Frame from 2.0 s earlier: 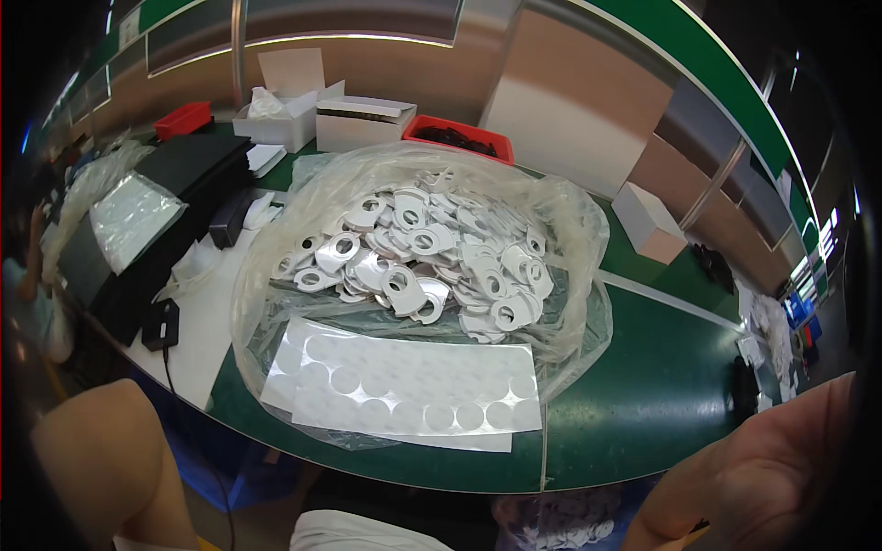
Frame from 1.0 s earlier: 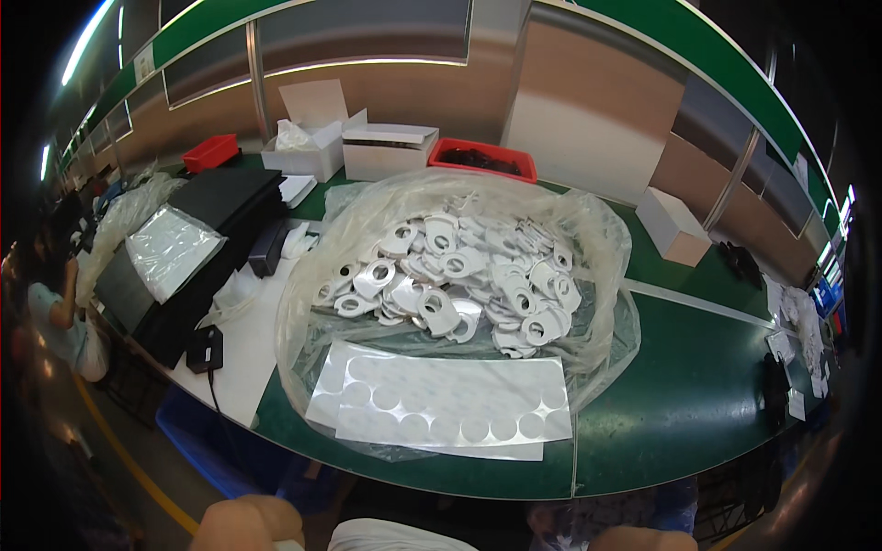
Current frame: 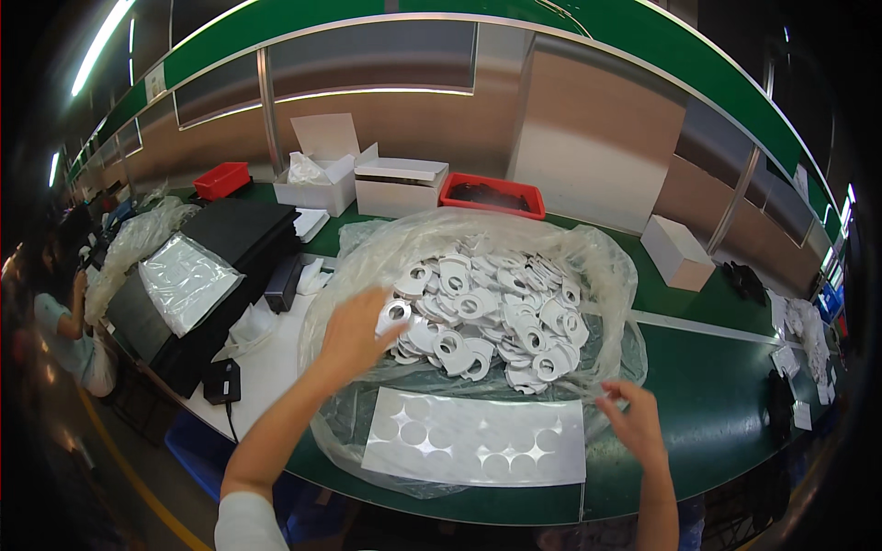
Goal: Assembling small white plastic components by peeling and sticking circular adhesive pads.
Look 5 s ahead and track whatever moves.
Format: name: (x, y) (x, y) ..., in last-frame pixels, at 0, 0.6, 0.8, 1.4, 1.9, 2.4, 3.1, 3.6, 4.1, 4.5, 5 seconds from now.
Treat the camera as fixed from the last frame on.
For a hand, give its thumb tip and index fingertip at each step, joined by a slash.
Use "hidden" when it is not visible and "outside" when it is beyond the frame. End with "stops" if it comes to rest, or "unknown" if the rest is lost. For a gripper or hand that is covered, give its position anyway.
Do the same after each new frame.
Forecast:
clear plastic bag of white parts: (475, 328) (473, 323) (479, 310) (477, 334) (482, 345) (471, 344) (474, 341) stops
left hand: (404, 331)/(385, 287) (392, 232)/(379, 237) (413, 201)/(414, 207) (361, 250)/(366, 239) (364, 234)/(369, 239) (378, 255)/(359, 249) (360, 280)/(351, 267) (524, 405)/(532, 365) (511, 373)/(533, 344) (517, 400)/(530, 357) (475, 432)/(477, 428)
right hand: (600, 405)/(606, 387) (547, 258)/(562, 254) (555, 267)/(560, 274) (608, 297)/(604, 294) (601, 295)/(598, 294) (582, 293)/(590, 285) (570, 349)/(587, 323) (602, 353)/(610, 329) (578, 364)/(588, 337) (584, 426)/(583, 420) (577, 439)/(579, 423)

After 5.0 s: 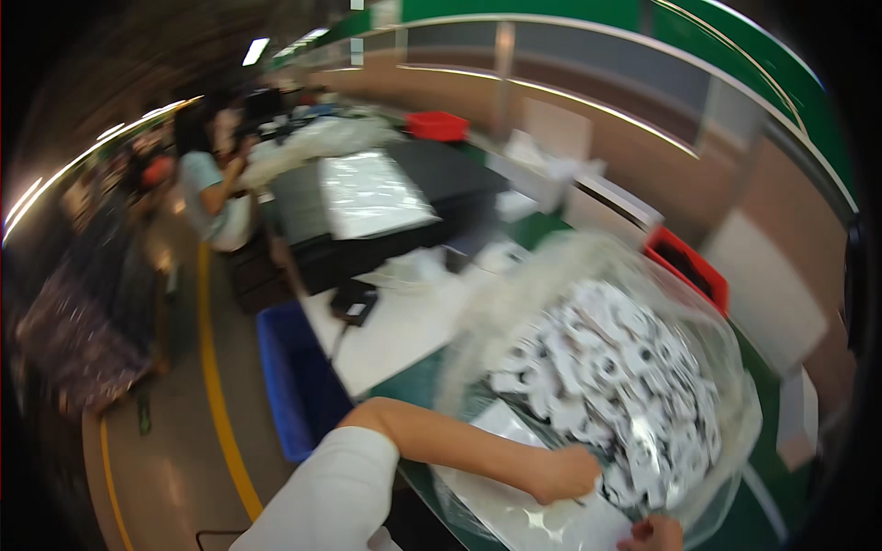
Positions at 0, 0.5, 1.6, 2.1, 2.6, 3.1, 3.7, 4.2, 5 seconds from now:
left hand: (557, 488)/(560, 484) (564, 483)/(570, 476) outside/(653, 537) (630, 462)/(637, 493) stops
right hand: (624, 546)/(636, 533) (633, 539)/(643, 532) (642, 533)/(649, 512) (616, 540)/(630, 530) (614, 543)/(627, 538) (642, 542)/(643, 544) (649, 490)/(645, 493) stops

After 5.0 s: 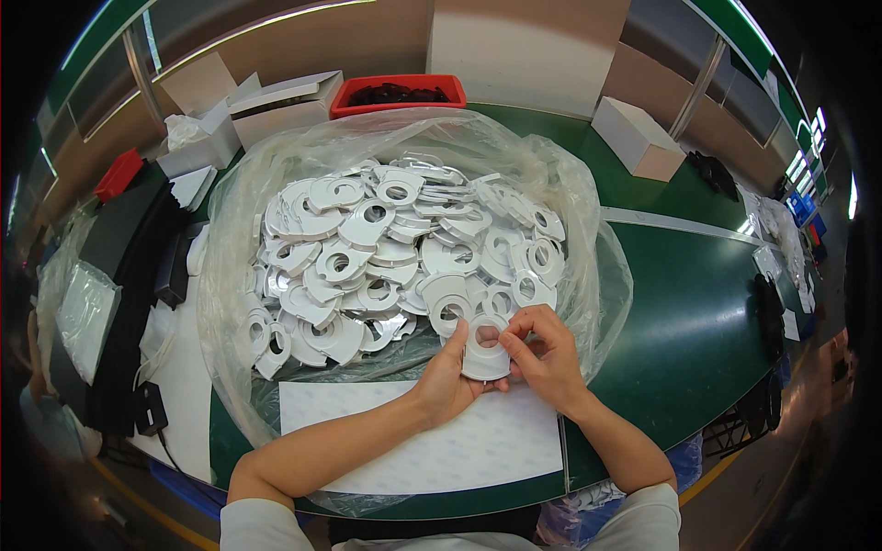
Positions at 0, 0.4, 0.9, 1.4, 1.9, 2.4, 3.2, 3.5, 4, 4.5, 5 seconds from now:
white plastic part with round hole: (487, 349) (491, 350) (500, 365) (499, 357) (650, 305) stops
white plastic part with round hole: (446, 303) (446, 303) (446, 303) (446, 303) (495, 355) (489, 375) (493, 346) (490, 351) stops
left hand: (457, 319)/(503, 335) (461, 319)/(511, 334) (469, 324)/(526, 353) (462, 309)/(522, 343) (491, 364)/(499, 327) (466, 405)/(467, 376) (460, 300)/(507, 329) (467, 317)/(516, 333) (465, 316)/(506, 343) stops
right hand: (505, 339)/(509, 335) (516, 335)/(514, 316) (510, 341)/(530, 342) (521, 339)/(524, 330) (670, 283)/(672, 280) (540, 419)/(541, 397) (534, 417)/(538, 386) (536, 417)/(539, 394) (560, 433)/(567, 433) (510, 349)/(510, 350) (511, 347)/(512, 347)

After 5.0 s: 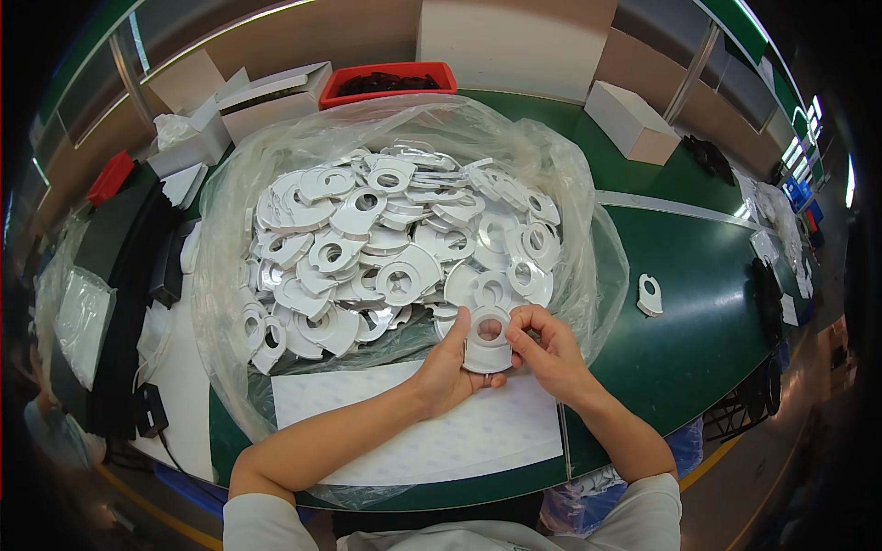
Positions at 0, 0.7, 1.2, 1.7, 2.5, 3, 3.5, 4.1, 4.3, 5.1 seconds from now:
white plastic part with round hole: (488, 340) (487, 340) (487, 340) (486, 342) (502, 356) (505, 352) (652, 285) (645, 290) stops
white plastic part with round hole: hidden hidden hidden hidden hidden hidden hidden (513, 293) (514, 282) (509, 336)
left hand: (460, 304)/(509, 326) (460, 306)/(501, 332) (457, 306)/(504, 323) (494, 334)/(499, 331) (513, 359)/(512, 338) (521, 382)/(514, 337) (506, 320)/(532, 302) (503, 304)/(510, 283) (488, 295)/(494, 278) (482, 302)/(518, 328)
right hand: (509, 333)/(509, 334) (507, 335)/(508, 335) (505, 337)/(507, 335) (510, 338)/(515, 328) (518, 331)/(521, 341) (519, 358)/(531, 347) (665, 267)/(667, 260) (537, 416)/(534, 389) stops

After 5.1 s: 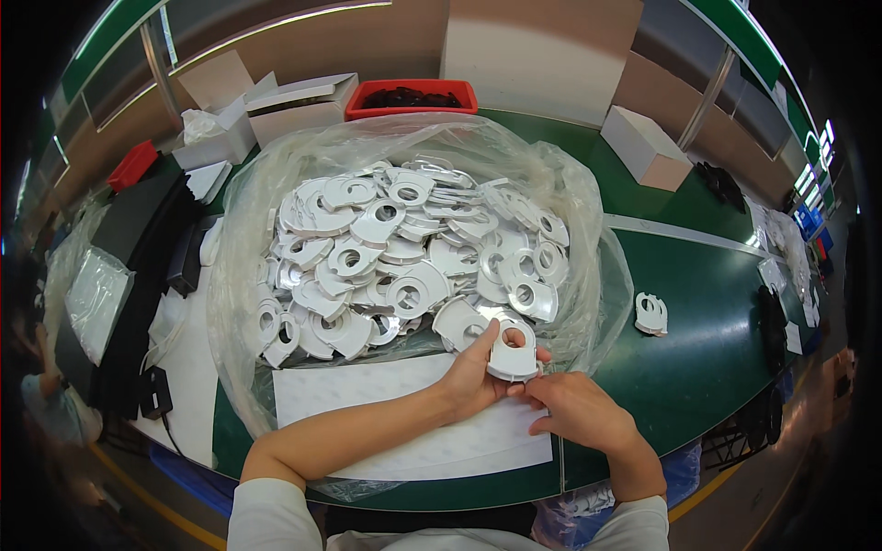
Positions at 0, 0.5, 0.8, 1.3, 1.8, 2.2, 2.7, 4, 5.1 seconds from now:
white plastic part with round hole: (513, 350) (515, 347) (507, 349) (509, 352) (509, 352) (508, 352) (509, 352) (523, 359) (641, 293)
left hand: (490, 316)/(521, 343) (489, 313)/(525, 337) (480, 315)/(527, 336) (483, 316)/(530, 338) (485, 316)/(531, 339) (484, 315)/(530, 339) (511, 344)/(522, 343) (535, 392)/(533, 367) (488, 285)/(528, 293)
right hand: (536, 429)/(536, 406) (539, 469)/(552, 459) (558, 353)/(561, 354) (527, 339)/(527, 341) (528, 341)/(527, 340) (526, 342)/(526, 343) (525, 345)/(532, 336) (540, 359)/(547, 349) (494, 412)/(499, 386)

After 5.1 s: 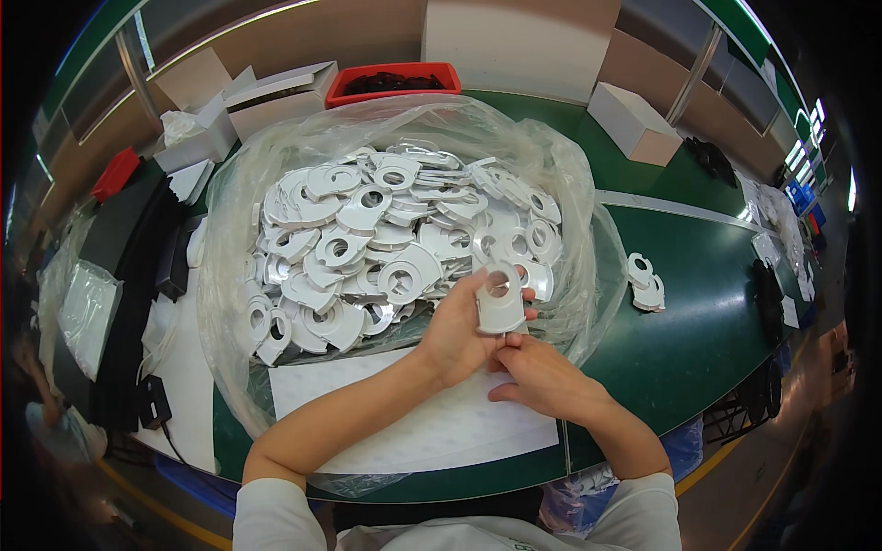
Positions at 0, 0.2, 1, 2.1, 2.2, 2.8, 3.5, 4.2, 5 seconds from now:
white plastic part with round hole: (499, 299) (485, 299) (509, 327) (505, 329) (505, 329) (504, 328) (521, 337) (571, 293) (635, 292)
left hand: (482, 267)/(522, 274) (453, 270)/(509, 279) (480, 290)/(532, 312) (476, 295)/(523, 320) (476, 295)/(523, 320) (509, 322)/(518, 327) (541, 358)/(537, 332) (538, 362)/(538, 320) (487, 329)/(486, 311)
right hand: (495, 396)/(498, 369) (497, 398)/(502, 374) (549, 316)/(550, 317) (525, 320)/(526, 322) (525, 320)/(526, 323) (521, 323)/(525, 323) (531, 320)/(541, 321) (595, 269)/(591, 264) (504, 432)/(503, 408)

